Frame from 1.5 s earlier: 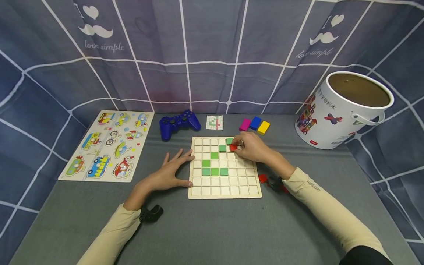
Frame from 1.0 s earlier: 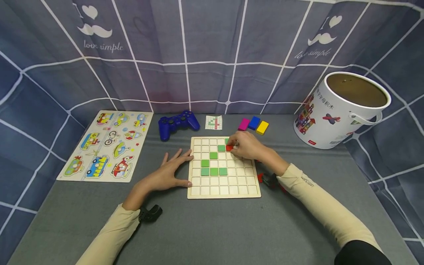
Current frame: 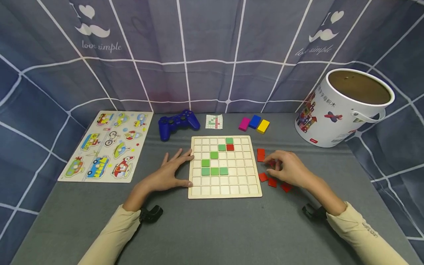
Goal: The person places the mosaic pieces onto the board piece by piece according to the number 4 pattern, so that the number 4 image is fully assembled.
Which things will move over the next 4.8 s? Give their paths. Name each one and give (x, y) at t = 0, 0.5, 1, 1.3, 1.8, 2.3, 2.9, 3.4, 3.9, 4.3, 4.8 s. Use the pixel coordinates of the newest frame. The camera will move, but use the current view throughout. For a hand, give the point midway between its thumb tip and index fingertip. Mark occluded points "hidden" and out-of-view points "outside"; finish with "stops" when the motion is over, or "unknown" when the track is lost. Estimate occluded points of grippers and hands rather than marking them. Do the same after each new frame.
red square mosaic tile: (286, 188) (287, 186) (281, 172) (269, 166) (249, 159) (235, 154) (231, 155) stops
red square mosaic tile: (261, 152) (261, 152) (261, 152) (261, 152) (261, 152) (261, 152) (261, 152) (261, 152) (261, 152) (260, 151) (252, 150)
right hand: (265, 168) (287, 187) (280, 175) (267, 169) (247, 162) (233, 155) (229, 156) (249, 152) (262, 153) (261, 152) (252, 152)

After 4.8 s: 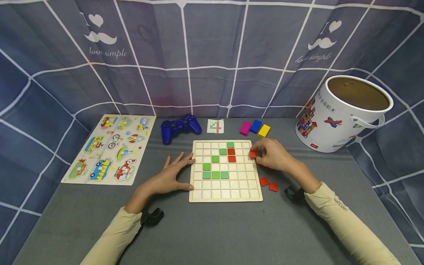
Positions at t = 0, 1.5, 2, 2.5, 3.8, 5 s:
red square mosaic tile: (253, 154) (233, 166) stops
red square mosaic tile: hidden hidden hidden (272, 167) (242, 172) (233, 174)
right hand: (253, 156) (239, 167) (263, 163) (273, 167) (241, 175) (260, 175)

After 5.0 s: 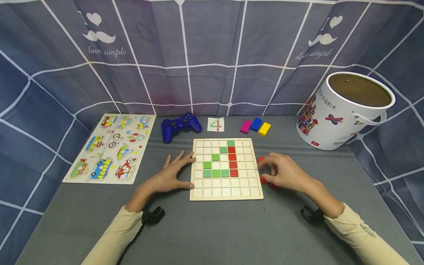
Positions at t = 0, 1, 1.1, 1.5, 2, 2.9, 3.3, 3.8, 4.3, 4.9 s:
red square mosaic tile: (273, 186) (268, 174) (264, 176) (243, 180) (235, 181) stops
red square mosaic tile: (263, 180) (263, 180) (263, 180) (263, 180) (263, 180) (263, 180) (264, 180) (258, 180) (240, 189) (236, 191)
right hand: (260, 174) (269, 177) (264, 178) (244, 183) (236, 184) (256, 181) (267, 183) (258, 184) (240, 192) (235, 194)

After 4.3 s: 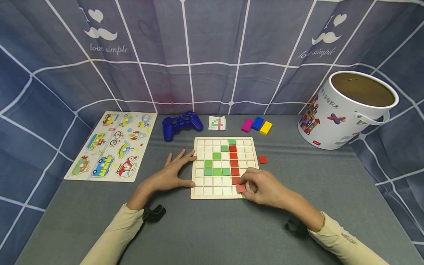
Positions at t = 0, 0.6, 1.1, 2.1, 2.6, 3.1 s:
red square mosaic tile: (263, 160) (263, 160) (263, 160) (263, 159) (252, 167) (245, 172)
right hand: (241, 191) (236, 193) (253, 171) (262, 161) (251, 169) (244, 174)

